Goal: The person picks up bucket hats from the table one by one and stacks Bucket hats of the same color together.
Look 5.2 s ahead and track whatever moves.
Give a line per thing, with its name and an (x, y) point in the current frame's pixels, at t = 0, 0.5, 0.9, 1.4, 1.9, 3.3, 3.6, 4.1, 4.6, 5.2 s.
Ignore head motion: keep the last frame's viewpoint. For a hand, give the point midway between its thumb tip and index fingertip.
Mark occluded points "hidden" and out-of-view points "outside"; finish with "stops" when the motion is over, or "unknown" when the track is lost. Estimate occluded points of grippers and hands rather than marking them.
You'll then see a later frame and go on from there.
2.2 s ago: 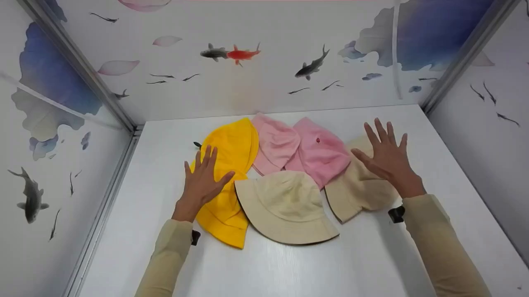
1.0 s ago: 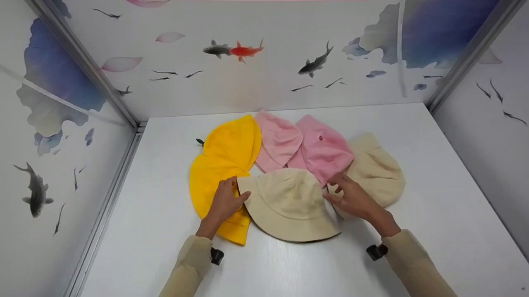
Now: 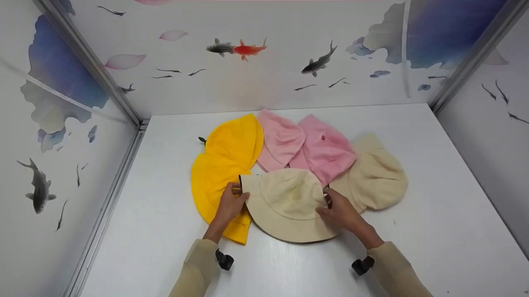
cream bucket hat: (289, 205) (287, 199) (279, 194) (277, 190) (276, 189) (273, 183) stops
beige bucket hat: (374, 175) (374, 175) (374, 175) (374, 175) (374, 175) (369, 176) (368, 176) (368, 174) (372, 166) (369, 156)
left hand: (250, 189) (246, 185) (242, 183) (238, 182) (237, 182) stops
right hand: (323, 201) (323, 194) (321, 192) (330, 188) (352, 180) (396, 191) (397, 186) (395, 170) (396, 156) (391, 146)

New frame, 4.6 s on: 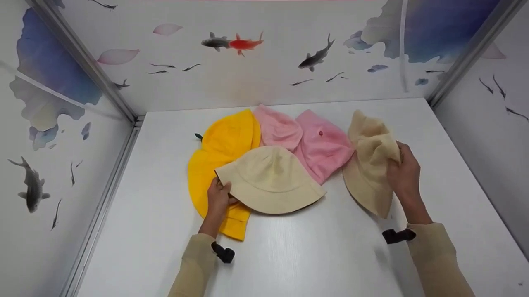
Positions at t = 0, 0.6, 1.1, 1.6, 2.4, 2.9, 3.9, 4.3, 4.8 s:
cream bucket hat: (270, 180) (271, 180) (265, 181) (259, 191) (257, 198) (256, 203) (258, 205) hidden hidden
beige bucket hat: (370, 162) (367, 152) (323, 156) (289, 165) (268, 181) stops
left hand: (230, 177) (230, 178) (230, 178) (229, 175) (217, 172) (223, 172) (232, 170) (231, 175) (229, 178)
right hand: (393, 151) (389, 141) (351, 140) (318, 148) (289, 161) (293, 152) (292, 163) (291, 153) (299, 174)

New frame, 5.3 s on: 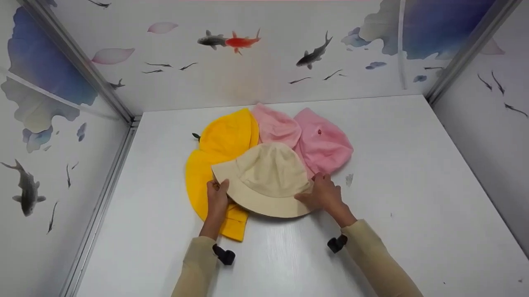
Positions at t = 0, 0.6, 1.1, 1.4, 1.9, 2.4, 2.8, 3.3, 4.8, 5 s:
beige bucket hat: (268, 180) (268, 181) (271, 182) (275, 186) (281, 181) (293, 177) (321, 165) (364, 152) (395, 161) (391, 162)
yellow bucket hat with sprout: (203, 186) (203, 186) (203, 186) (203, 186) (203, 186) (203, 186) (203, 186) (203, 186) (224, 189) (225, 189)
left hand: (228, 179) (224, 177) (230, 180) (235, 179) (238, 178) (236, 179) (222, 181) (200, 181) (203, 187) (203, 186)
right hand: (309, 190) (306, 190) (302, 191) (301, 189) (308, 185) (321, 181) (349, 172) (387, 164) (401, 181) (396, 185)

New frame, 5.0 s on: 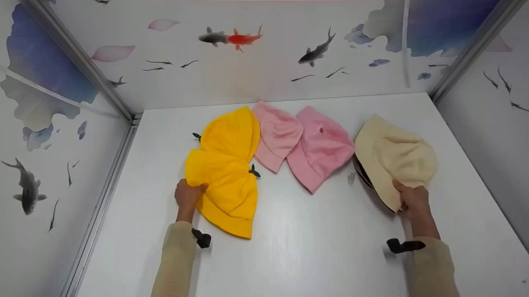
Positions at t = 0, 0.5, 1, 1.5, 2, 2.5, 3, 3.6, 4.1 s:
yellow bucket hat with sprout: (226, 191) (229, 191) (229, 191) (235, 194) (244, 188) (258, 188) (264, 182) (279, 185) (291, 184)
left hand: (204, 184) (204, 180) (202, 178) (208, 174) (216, 170) (228, 173) (236, 177) (233, 181) (241, 187)
right hand: (398, 185) (401, 188) (414, 182) (383, 178) (340, 186) (303, 191) (300, 194) (316, 190) (332, 179)

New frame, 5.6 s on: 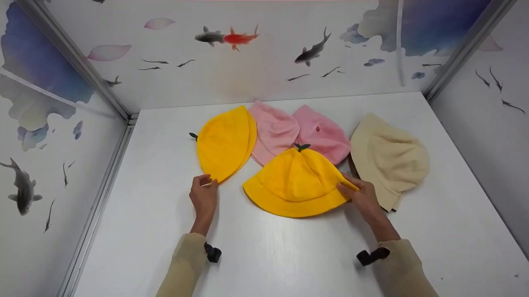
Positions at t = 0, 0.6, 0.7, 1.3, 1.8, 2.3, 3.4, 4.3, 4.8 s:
yellow bucket hat with sprout: (300, 182) (300, 183) (300, 183) (300, 183) (300, 183) (300, 183) (301, 184) (317, 197) (319, 204)
yellow bucket hat with sprout: (226, 144) (223, 143) (224, 143) (227, 143) (223, 146) (221, 150) (244, 154) (286, 160) (298, 170)
left hand: (218, 179) (218, 169) (218, 169) (220, 171) (220, 168) (217, 164) (233, 163) (259, 175) (267, 182)

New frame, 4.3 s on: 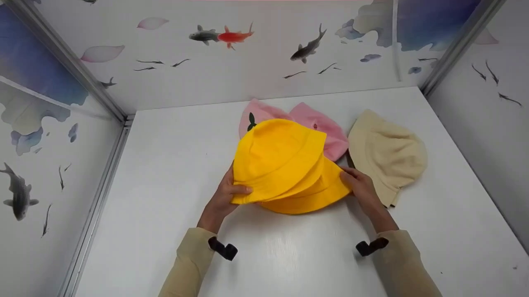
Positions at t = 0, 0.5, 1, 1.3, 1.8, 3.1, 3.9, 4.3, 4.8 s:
yellow bucket hat with sprout: (316, 195) (318, 201) (307, 209) (304, 208) (301, 209) (298, 210) (292, 204) (285, 206) (271, 208)
yellow bucket hat with sprout: (279, 160) (293, 170) (297, 177) (296, 178) (296, 178) (294, 178) (286, 172) (279, 172) (264, 174)
left hand: (257, 174) (265, 181) (270, 179) (268, 178) (261, 176) (253, 173) (271, 184) (269, 187) (254, 190)
right hand: (343, 170) (346, 168) (348, 164) (343, 169) (339, 172) (341, 173) (335, 174) (327, 175) (319, 174)

